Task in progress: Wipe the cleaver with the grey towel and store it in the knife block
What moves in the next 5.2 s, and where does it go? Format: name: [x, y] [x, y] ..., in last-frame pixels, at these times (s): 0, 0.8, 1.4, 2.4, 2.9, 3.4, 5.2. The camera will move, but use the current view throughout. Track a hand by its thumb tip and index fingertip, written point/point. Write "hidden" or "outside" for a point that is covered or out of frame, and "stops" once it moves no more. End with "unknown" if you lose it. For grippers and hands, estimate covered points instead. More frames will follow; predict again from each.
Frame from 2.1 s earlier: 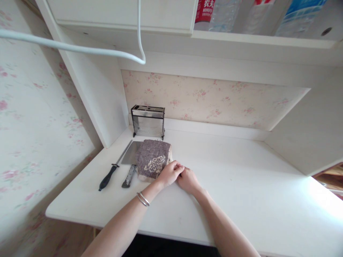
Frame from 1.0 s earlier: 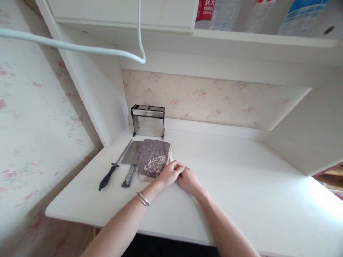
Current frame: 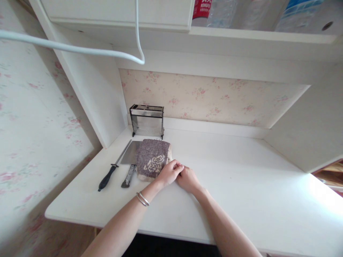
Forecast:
grey patterned towel: [153, 158] [153, 158] [154, 158] [156, 163] [156, 164] stops
black-framed metal knife block: [147, 121] [147, 121] [147, 121] [147, 121] [147, 121] [147, 121] [189, 120]
left hand: [183, 166]/[182, 169] [182, 164]/[181, 167] [167, 160]/[166, 157] [173, 163]/[172, 166] [175, 164]/[174, 168] [143, 128]/[144, 129] [176, 109]/[177, 111]
right hand: [178, 174]/[173, 171] [177, 173]/[173, 171] [175, 170]/[172, 171] [177, 172]/[175, 173] [177, 172]/[175, 174] [178, 148]/[176, 150] [201, 122]/[201, 115]

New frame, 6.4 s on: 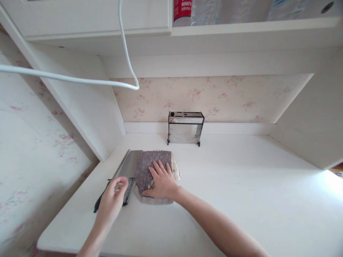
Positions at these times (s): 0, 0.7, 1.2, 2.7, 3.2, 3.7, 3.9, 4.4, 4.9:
grey patterned towel: [156, 176] [172, 172] [181, 161] [189, 177] [190, 170] [210, 164] [204, 164] [202, 167] [223, 159]
steel cleaver: [131, 171] [130, 173] [143, 163] [184, 152] [197, 149] [189, 170] [180, 170] [178, 170] [178, 158]
left hand: [127, 181]/[126, 180] [134, 186]/[129, 187] [141, 182]/[138, 181] [172, 184]/[176, 174] [178, 191]/[183, 189] [170, 190]/[178, 182] [163, 185]/[171, 178] [163, 184]/[171, 180] [163, 183]/[168, 176]
right hand: [142, 196]/[148, 167] [176, 182]/[173, 167] [193, 164]/[193, 156] [187, 175]/[182, 172] [190, 163]/[188, 161] [212, 157]/[209, 156] [204, 159]/[203, 157] [201, 161]/[201, 158] [238, 156]/[229, 150]

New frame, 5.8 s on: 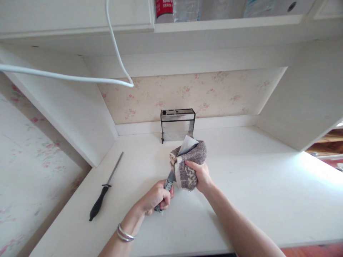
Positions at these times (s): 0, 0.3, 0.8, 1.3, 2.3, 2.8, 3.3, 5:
grey patterned towel: [188, 165] [203, 156] [210, 151] [188, 167] [214, 154] [201, 153] [187, 163] hidden
steel cleaver: [178, 158] [182, 174] [174, 155] [180, 156] [185, 168] [166, 148] [183, 145] [181, 172]
left hand: [168, 202]/[170, 193] [170, 202]/[173, 194] [166, 183]/[166, 180] [171, 183]/[174, 177] [172, 189]/[176, 181] [159, 173]/[165, 171] [170, 174]/[173, 184] [162, 196]/[170, 186]
right hand: [186, 162]/[187, 156] [201, 152]/[202, 149] [222, 146]/[212, 141] [189, 163]/[183, 164] [212, 149]/[210, 146] [209, 151]/[201, 149] [185, 161]/[184, 156] unknown

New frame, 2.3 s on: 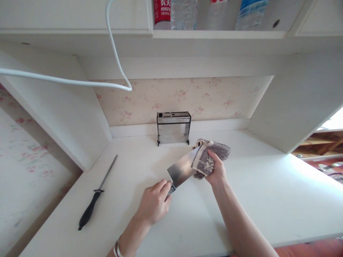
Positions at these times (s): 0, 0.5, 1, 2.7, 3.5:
grey patterned towel: [209, 157] [197, 156] [184, 167] hidden [209, 153]
steel cleaver: [181, 171] [163, 151] [179, 148] [179, 175] [184, 169]
left hand: [168, 193]/[172, 184] [155, 177]/[161, 175] [166, 178]/[169, 188] [158, 200]/[166, 190] [180, 191]/[180, 185]
right hand: [207, 152]/[205, 149] [204, 154]/[197, 152] [181, 164]/[180, 160] unknown

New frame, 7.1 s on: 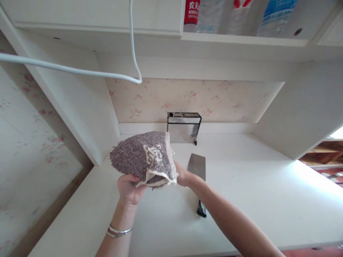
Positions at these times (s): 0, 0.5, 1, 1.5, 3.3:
grey patterned towel: [145, 158] [154, 159] [149, 167] [164, 168] [158, 170]
black-handled honing steel: hidden [186, 155] [166, 173] [165, 178] [158, 193]
left hand: [136, 178]/[139, 156] [155, 172]/[149, 156] [129, 167]/[139, 161] [171, 177]/[168, 172] [156, 169]/[159, 170]

